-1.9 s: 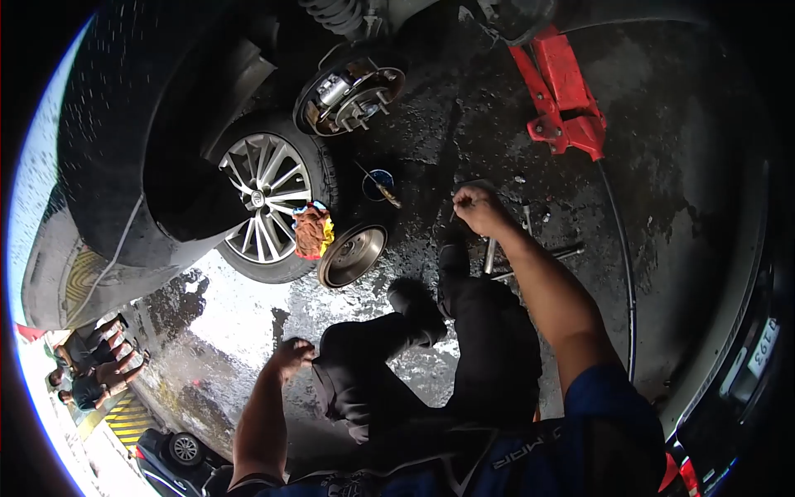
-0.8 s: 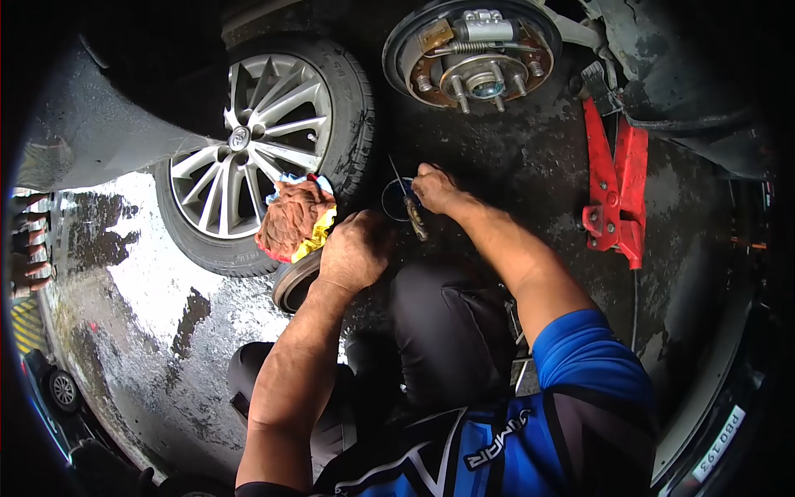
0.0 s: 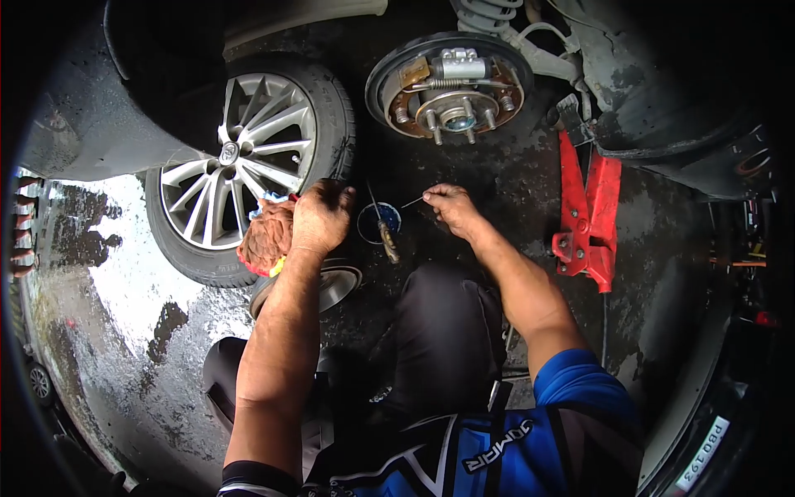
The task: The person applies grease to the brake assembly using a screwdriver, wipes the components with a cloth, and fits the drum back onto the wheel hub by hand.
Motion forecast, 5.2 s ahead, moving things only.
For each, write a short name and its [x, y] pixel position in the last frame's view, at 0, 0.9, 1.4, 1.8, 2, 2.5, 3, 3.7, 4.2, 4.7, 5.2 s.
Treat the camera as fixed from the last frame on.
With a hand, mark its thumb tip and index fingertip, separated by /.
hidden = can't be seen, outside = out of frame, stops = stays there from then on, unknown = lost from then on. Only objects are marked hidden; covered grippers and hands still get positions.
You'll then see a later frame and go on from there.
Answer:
thin metal grease applicator rod: [415, 201] [391, 210] [418, 196] [508, 114] [472, 50] [427, 45] [416, 54] stops
left hand: [351, 187]/[338, 187] [324, 206]/[318, 211] [369, 143]/[357, 146] [409, 66]/[428, 75] [411, 63]/[426, 69] [415, 63]/[425, 74] stops
right hand: [424, 195]/[423, 198] [394, 203]/[396, 201] [426, 186]/[430, 188] [538, 111]/[534, 110] [494, 45]/[496, 43] [440, 38]/[437, 30] [435, 51]/[425, 44] [430, 45]/[432, 41] [426, 49]/[431, 43] stops

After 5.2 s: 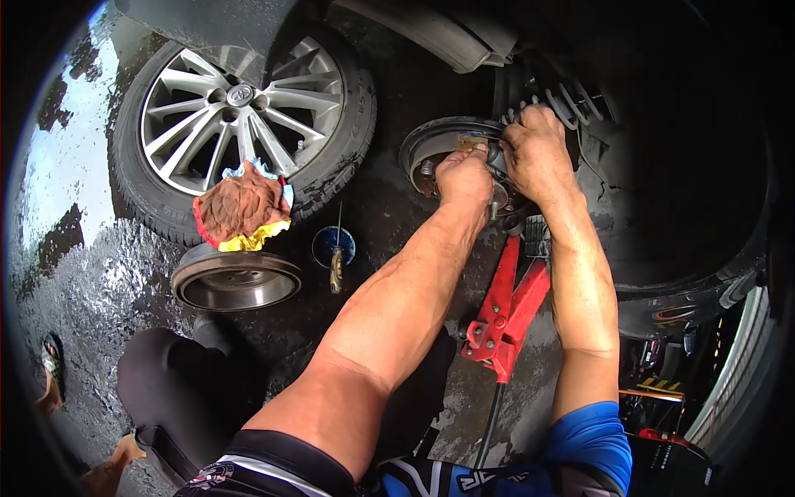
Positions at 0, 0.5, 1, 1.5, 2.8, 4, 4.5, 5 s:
thin metal grease applicator rod: [494, 138] hidden hidden hidden hidden [511, 223] hidden hidden
left hand: [485, 140]/[485, 152] [483, 140]/[484, 153] [483, 137]/[483, 151] [484, 137]/[483, 150] [483, 142]/[484, 154] [452, 143]/[458, 161] [460, 144]/[436, 141] [450, 147]/[433, 137]
right hand: [509, 141]/[510, 134] [510, 149]/[504, 137] [511, 151]/[508, 141] [507, 157]/[502, 147] [523, 151]/[520, 142] [528, 239]/[525, 230] [366, 238]/[362, 236] [359, 243]/[354, 239]

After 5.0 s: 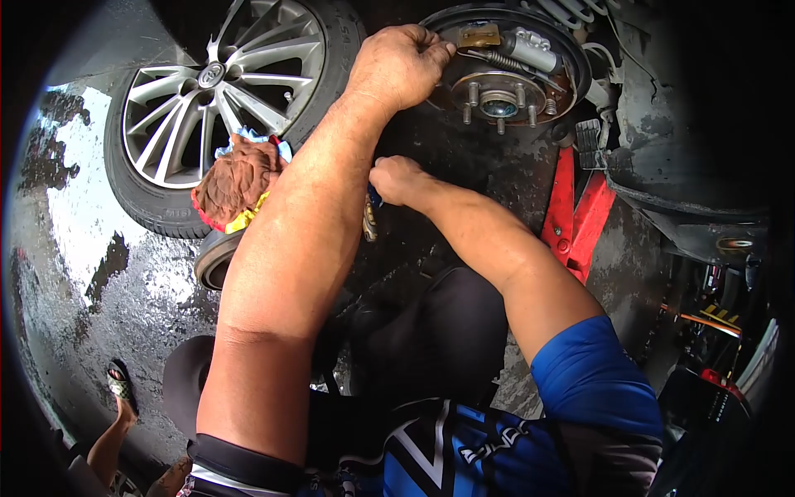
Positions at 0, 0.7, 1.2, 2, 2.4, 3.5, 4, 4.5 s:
thin metal grease applicator rod: hidden [419, 180] [572, 50] [511, 20] [509, 23] [492, 19] [497, 18] [507, 23]
left hand: [450, 46]/[428, 42] [439, 40]/[439, 60] [477, 32]/[497, 46] [485, 29]/[493, 44] stops
right hand: [386, 182]/[380, 179] [441, 174]/[440, 172] [598, 62]/[594, 59] [543, 32]/[536, 15] [540, 35]/[529, 18] [523, 24]/[512, 10] [529, 27]/[523, 10] [540, 30]/[535, 17]

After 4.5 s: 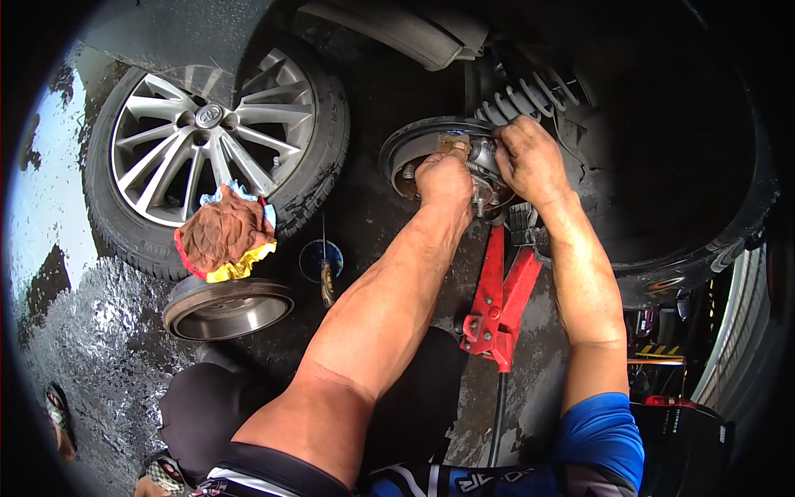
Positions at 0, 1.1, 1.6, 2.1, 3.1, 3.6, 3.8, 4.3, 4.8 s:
right hand: [503, 145]/[502, 134] [489, 141]/[486, 129] [490, 139]/[488, 128] [498, 144]/[498, 135] [491, 143]/[492, 134] [485, 143]/[485, 132] unknown

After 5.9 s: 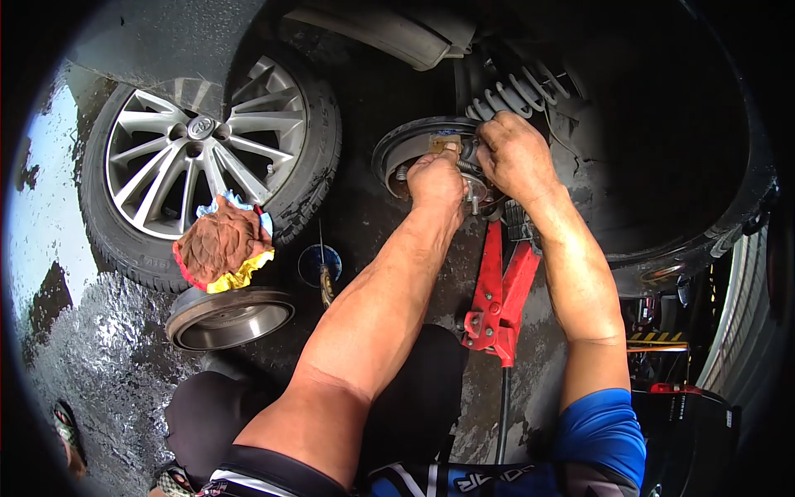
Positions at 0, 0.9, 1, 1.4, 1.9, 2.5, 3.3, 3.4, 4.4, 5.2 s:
thin metal grease applicator rod: [467, 134] [470, 138] [470, 138] [518, 185] [452, 257] [362, 261] [324, 260] [334, 256] stops
left hand: [454, 139]/[457, 152] [454, 140]/[457, 152] [454, 140]/[455, 153] [451, 140]/[458, 151] [453, 146]/[461, 158] [273, 147]/[252, 154] [259, 168]/[249, 177] stops
right hand: [483, 144]/[483, 131] [483, 142]/[485, 133] [488, 145]/[489, 136] [543, 199]/[544, 195] [470, 262]/[469, 257] [377, 256]/[379, 254] [338, 259]/[337, 256] [346, 252]/[345, 250] stops

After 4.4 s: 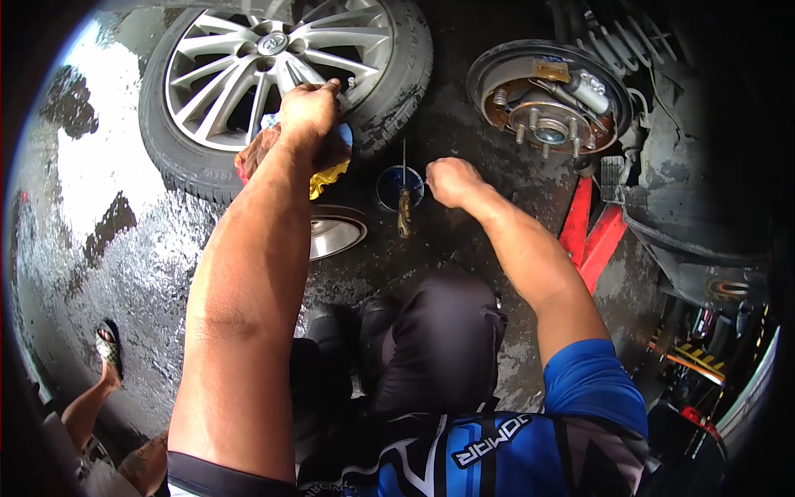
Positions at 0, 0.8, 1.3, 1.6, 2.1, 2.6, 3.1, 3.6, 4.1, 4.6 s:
thin metal grease applicator rod: [422, 183] [423, 180] [416, 174] [420, 175] [418, 175] [415, 174] [451, 183] [660, 191] [650, 155] [645, 135]
right hand: [438, 179]/[435, 178] [435, 181]/[434, 180] [438, 182]/[434, 179] [435, 176]/[436, 175] [439, 182]/[435, 179] [430, 179]/[430, 177] [468, 177]/[469, 175] [672, 201]/[662, 203] [658, 166]/[651, 168] [653, 150]/[651, 148]

